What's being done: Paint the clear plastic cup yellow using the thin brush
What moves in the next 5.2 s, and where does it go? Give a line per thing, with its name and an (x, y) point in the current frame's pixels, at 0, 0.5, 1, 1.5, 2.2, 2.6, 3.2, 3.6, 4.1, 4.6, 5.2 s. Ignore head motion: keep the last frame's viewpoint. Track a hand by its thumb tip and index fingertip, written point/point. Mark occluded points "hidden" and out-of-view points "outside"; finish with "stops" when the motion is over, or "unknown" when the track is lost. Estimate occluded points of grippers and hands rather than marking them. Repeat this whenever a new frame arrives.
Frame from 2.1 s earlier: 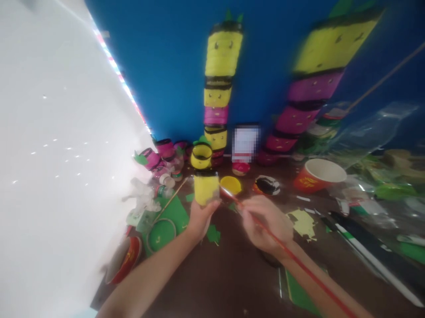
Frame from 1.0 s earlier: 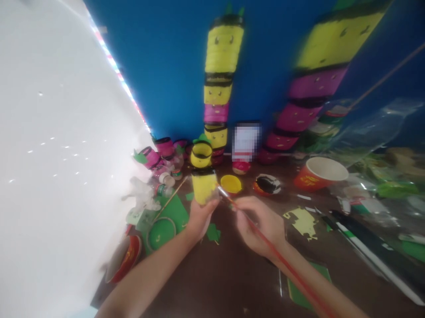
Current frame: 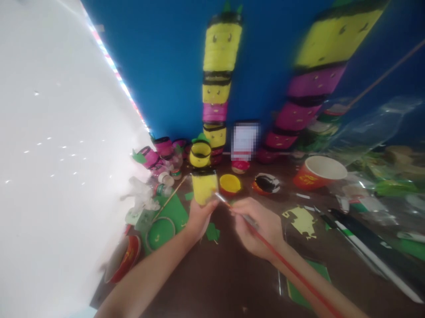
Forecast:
thin red paintbrush: (273, 250) (276, 251) (281, 253) (280, 249) (282, 247) (284, 248) (282, 248) (288, 252) (285, 252) (278, 253) (275, 248)
right hand: (239, 215)/(233, 216) (240, 216)/(234, 218) (243, 215)/(236, 217) (245, 212)/(238, 212) (247, 210)/(241, 209) (249, 211)/(244, 209) (247, 209)/(241, 207) (251, 214)/(245, 215) (249, 214)/(242, 215) (245, 214)/(238, 216) (244, 213)/(237, 211)

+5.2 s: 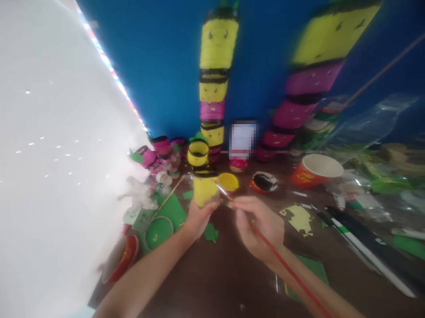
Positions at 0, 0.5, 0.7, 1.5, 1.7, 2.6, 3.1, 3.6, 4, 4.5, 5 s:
thin red paintbrush: (271, 246) (270, 247) (274, 250) (271, 249) (274, 251) (272, 252) (271, 250) (275, 252) (276, 253) (270, 250) (267, 255)
left hand: (218, 202)/(214, 188) (219, 202)/(214, 189) (218, 202)/(212, 188) (215, 199)/(208, 185) (213, 198)/(207, 185) (210, 197)/(205, 184) (214, 201)/(209, 185) (212, 199)/(206, 185) stops
right hand: (241, 211)/(234, 210) (240, 214)/(234, 213) (242, 214)/(236, 216) (241, 214)/(234, 217) (242, 216)/(235, 219) (239, 215)/(233, 219) (240, 214)/(233, 217) (240, 217)/(234, 222) (241, 217)/(234, 220) (239, 215)/(232, 216) (238, 218)/(231, 222)

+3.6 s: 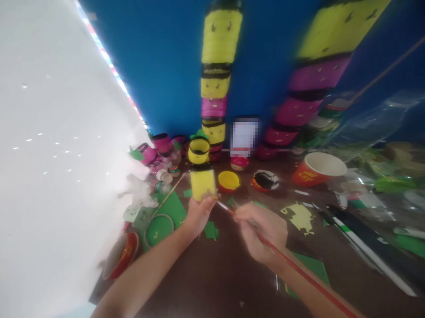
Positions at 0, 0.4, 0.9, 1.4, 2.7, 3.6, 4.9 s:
thin red paintbrush: (277, 251) (278, 252) (272, 248) (269, 253) (266, 248) (267, 247) (269, 252)
right hand: (241, 215)/(235, 220) (242, 215)/(235, 218) (240, 213)/(233, 215) (239, 217)/(232, 221) (238, 212)/(229, 211) (237, 208)/(230, 203) (239, 217)/(231, 218)

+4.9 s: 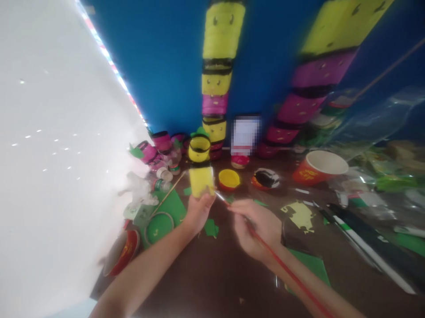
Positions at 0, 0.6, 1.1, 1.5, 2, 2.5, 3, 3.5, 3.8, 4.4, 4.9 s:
thin red paintbrush: (270, 250) (271, 245) (267, 247) (276, 252) (267, 251) (271, 255) (266, 251) (256, 250) (251, 250) (267, 252) (273, 251)
left hand: (210, 193)/(205, 180) (217, 197)/(211, 182) (219, 199)/(213, 184) (217, 198)/(212, 183) (214, 195)/(209, 183) (213, 195)/(207, 182) (211, 195)/(207, 181) (208, 192)/(208, 182) stops
right hand: (239, 215)/(232, 216) (241, 206)/(235, 201) (236, 205)/(231, 201) (242, 213)/(235, 212) (239, 216)/(231, 216) (238, 218)/(230, 219) (239, 217)/(230, 217) (232, 211)/(223, 201) (229, 216)/(219, 210) (236, 218)/(227, 215) (236, 215)/(226, 218)

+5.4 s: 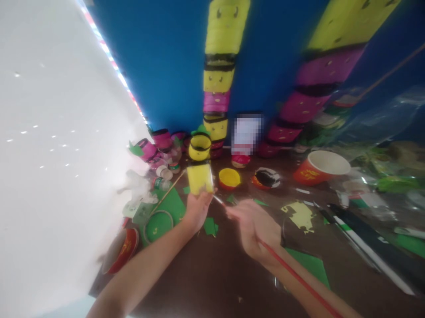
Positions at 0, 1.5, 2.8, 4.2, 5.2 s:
yellow-painted plastic cup with black rim: (200, 178) (203, 179) (201, 177) (219, 196) (230, 203)
thin red paintbrush: (272, 253) (264, 249) (268, 256) (304, 266) (287, 232)
left hand: (207, 190)/(206, 180) (210, 195)/(207, 179) (205, 189)/(206, 181) (201, 214)/(229, 201) (233, 233)/(239, 211)
right hand: (239, 214)/(226, 212) (234, 207)/(226, 198) (237, 215)/(227, 215) (238, 212)/(239, 194) (245, 205)/(238, 197)

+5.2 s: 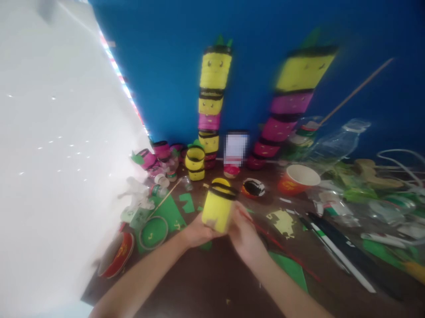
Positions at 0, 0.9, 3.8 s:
yellow-painted plastic cup with black rim: (219, 208) (226, 212) (233, 217)
left hand: (219, 232)/(227, 215) (215, 211)/(227, 213) (219, 217)/(234, 217)
right hand: (232, 209)/(226, 203) (238, 208)/(226, 204) (230, 222)/(221, 225)

